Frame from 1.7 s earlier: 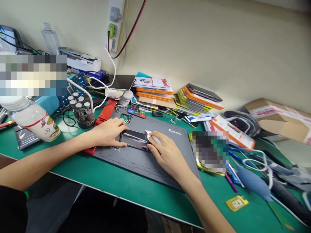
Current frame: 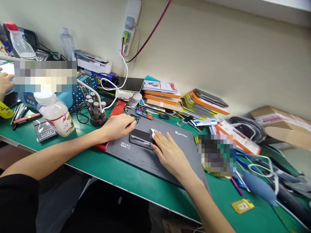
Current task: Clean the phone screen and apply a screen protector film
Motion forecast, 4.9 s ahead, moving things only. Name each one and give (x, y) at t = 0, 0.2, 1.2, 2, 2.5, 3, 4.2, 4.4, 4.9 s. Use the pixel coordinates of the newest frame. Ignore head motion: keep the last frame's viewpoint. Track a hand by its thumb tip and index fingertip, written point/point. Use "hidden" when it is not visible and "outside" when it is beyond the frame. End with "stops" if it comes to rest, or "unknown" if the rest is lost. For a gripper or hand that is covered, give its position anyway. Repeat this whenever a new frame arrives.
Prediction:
white cleaning cloth: (154, 133) (158, 146) (158, 140) (156, 142) (153, 143) (151, 144) (149, 133) (148, 138) (145, 131)
left hand: (135, 123)/(129, 128) (136, 124)/(129, 130) (135, 123)/(129, 128) (135, 122)/(128, 128) (135, 123)/(128, 128) (135, 122)/(128, 128) (130, 113)/(118, 120) stops
right hand: (152, 147)/(151, 133) (156, 163)/(156, 145) (154, 157)/(155, 139) (153, 158)/(152, 140) (151, 159)/(149, 141) (148, 160)/(148, 141) (142, 152)/(144, 134) (142, 155)/(142, 136) (141, 147)/(140, 133)

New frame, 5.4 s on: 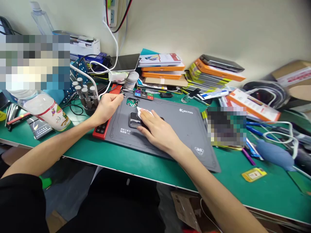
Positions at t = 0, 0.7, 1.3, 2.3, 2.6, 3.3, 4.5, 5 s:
white cleaning cloth: (141, 112) (140, 117) (136, 115) (128, 125) (128, 112) (129, 115) hidden (170, 126)
small yellow bottle: (2, 116) (2, 116) (2, 116) (2, 116) (2, 116) (2, 116) (2, 116) outside
left hand: (124, 96)/(113, 107) (124, 97)/(112, 107) (123, 98)/(111, 108) (121, 98)/(109, 108) (121, 98)/(109, 107) (126, 109)/(115, 117) outside outside
right hand: (138, 131)/(137, 115) (137, 134)/(135, 119) (135, 134)/(132, 117) (125, 144)/(122, 126) (124, 132)/(125, 116) (126, 135)/(126, 119) unknown

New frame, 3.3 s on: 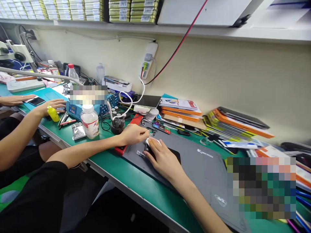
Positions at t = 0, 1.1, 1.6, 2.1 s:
white cleaning cloth: (150, 140) hidden (190, 162) (192, 161)
small yellow bottle: (53, 114) (53, 114) (50, 107) (90, 130)
left hand: (149, 133)/(139, 137) (58, 121)/(46, 114) (66, 105)/(48, 101) (114, 138)/(115, 121)

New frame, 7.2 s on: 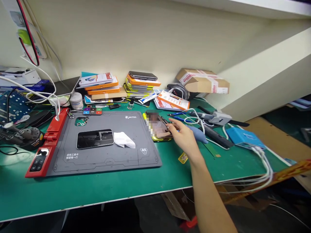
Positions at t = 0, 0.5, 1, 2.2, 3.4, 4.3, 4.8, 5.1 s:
white cleaning cloth: (124, 140) (124, 140) (121, 139) (172, 144) hidden (171, 127) (173, 127) (173, 128)
right hand: (170, 125)/(168, 119) (163, 132)/(158, 125) (127, 145)/(121, 143) (174, 139)/(172, 127) unknown

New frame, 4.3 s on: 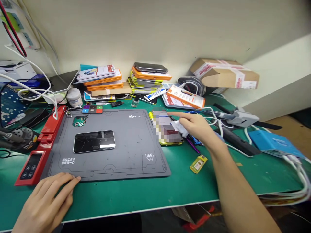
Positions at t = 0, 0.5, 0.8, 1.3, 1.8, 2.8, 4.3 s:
white cleaning cloth: (180, 127) (182, 128) (183, 129) (187, 133) (192, 131) (127, 158) (100, 136)
left hand: (68, 190)/(79, 179) (69, 190)/(79, 179) (68, 190)/(78, 180) (68, 191)/(77, 180) (68, 191)/(77, 180) (69, 191)/(77, 181) (68, 194)/(76, 186)
right hand: (181, 120)/(170, 117) (185, 121)/(174, 117) (186, 122)/(173, 118) (191, 126)/(177, 127) (195, 126)/(180, 120) (133, 159)/(125, 149) (92, 155)/(97, 135)

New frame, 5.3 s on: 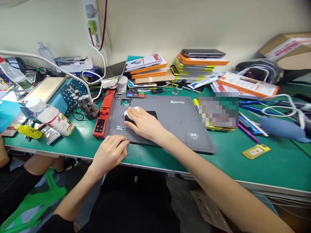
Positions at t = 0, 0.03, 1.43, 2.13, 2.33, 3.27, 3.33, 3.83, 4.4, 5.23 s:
white cleaning cloth: (129, 112) (127, 112) (164, 112) stops
left hand: (125, 145)/(130, 142) (124, 146)/(129, 143) (132, 122)/(131, 114) (129, 120)/(133, 117) (129, 121)/(133, 117) (128, 122)/(138, 112) (128, 122)/(137, 112) (127, 123)/(141, 111) (129, 124)/(133, 118) (128, 123)/(132, 119)
right hand: (125, 123)/(126, 113) (124, 123)/(125, 112) (163, 103)/(157, 102) (161, 109)/(159, 109) (160, 113)/(155, 113) (158, 121)/(153, 121) (157, 121)/(153, 121) (158, 123)/(153, 123) (158, 122)/(153, 122) (156, 120)/(154, 121)

